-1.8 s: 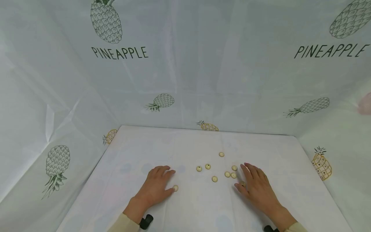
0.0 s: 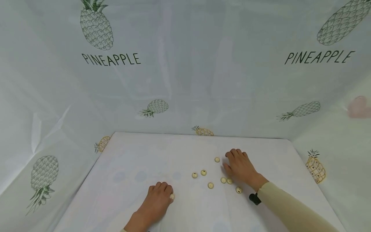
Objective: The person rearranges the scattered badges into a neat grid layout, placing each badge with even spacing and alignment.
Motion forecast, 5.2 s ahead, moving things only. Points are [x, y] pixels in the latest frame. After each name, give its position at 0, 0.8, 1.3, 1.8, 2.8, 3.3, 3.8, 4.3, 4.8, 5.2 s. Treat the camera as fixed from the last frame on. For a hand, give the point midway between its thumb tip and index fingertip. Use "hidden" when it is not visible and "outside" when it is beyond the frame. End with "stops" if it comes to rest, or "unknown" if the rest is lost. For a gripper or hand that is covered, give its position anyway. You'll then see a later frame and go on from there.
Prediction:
round wooden badge: [203, 173] [203, 173] [203, 173] [203, 173] [203, 173] [203, 172] [204, 171] [207, 167] [211, 156] [204, 156]
right hand: [228, 162] [221, 163] [219, 164] [218, 159] [217, 160] [206, 174] [206, 175] [210, 170] [214, 158] [207, 158]

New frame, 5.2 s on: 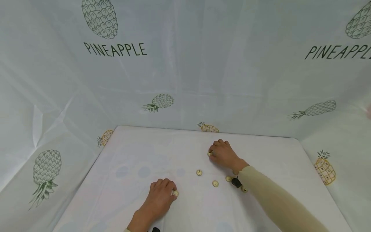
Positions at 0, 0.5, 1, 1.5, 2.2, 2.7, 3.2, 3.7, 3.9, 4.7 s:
round wooden badge: [199, 172] [199, 172] [199, 172] [199, 173] [199, 172] [201, 168] [203, 155] [195, 154] stops
right hand: [212, 156] [211, 156] [211, 157] [201, 174] [201, 176] [203, 170] [206, 158] [197, 156] [197, 156] [199, 154]

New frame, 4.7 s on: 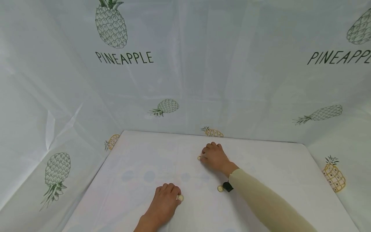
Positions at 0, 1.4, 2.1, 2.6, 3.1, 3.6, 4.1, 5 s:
round wooden badge: [220, 188] [220, 187] [219, 187] [220, 187] [219, 187] [219, 187] [224, 179] [229, 170]
right hand: [204, 158] [224, 191] [221, 191] [222, 192] [222, 191] [221, 191] [227, 183] [231, 175]

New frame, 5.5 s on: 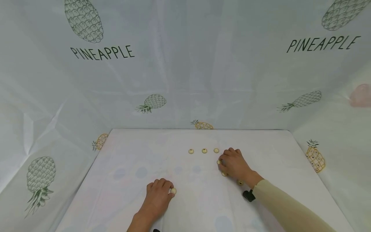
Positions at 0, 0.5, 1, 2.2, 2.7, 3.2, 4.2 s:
round wooden badge: [224, 174] [224, 174] [224, 174] [224, 173] [222, 173] [222, 173] [207, 162]

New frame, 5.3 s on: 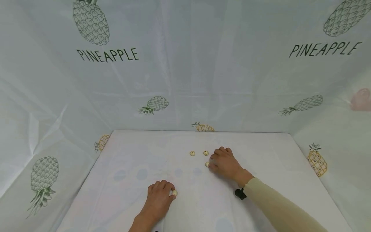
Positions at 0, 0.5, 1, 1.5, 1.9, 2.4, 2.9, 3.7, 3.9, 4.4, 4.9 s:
round wooden badge: hidden [233, 169] [233, 169] [236, 169] [236, 169] [235, 168] [226, 166] [197, 164] [193, 165] stops
right hand: [213, 164] [239, 166] [234, 172] [243, 172] [240, 172] [239, 172] [229, 168] [199, 167] [196, 167] stops

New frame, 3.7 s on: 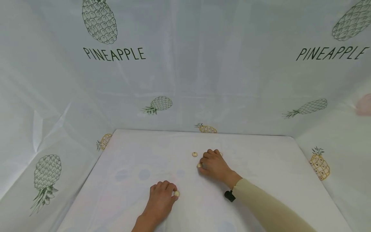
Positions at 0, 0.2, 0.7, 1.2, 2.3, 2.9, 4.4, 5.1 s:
round wooden badge: [235, 179] [235, 179] [235, 179] [235, 179] [235, 179] [236, 179] [226, 181] [226, 181]
right hand: [202, 168] [199, 168] [197, 169] [197, 169] [242, 178] [239, 182] [230, 185] [229, 185]

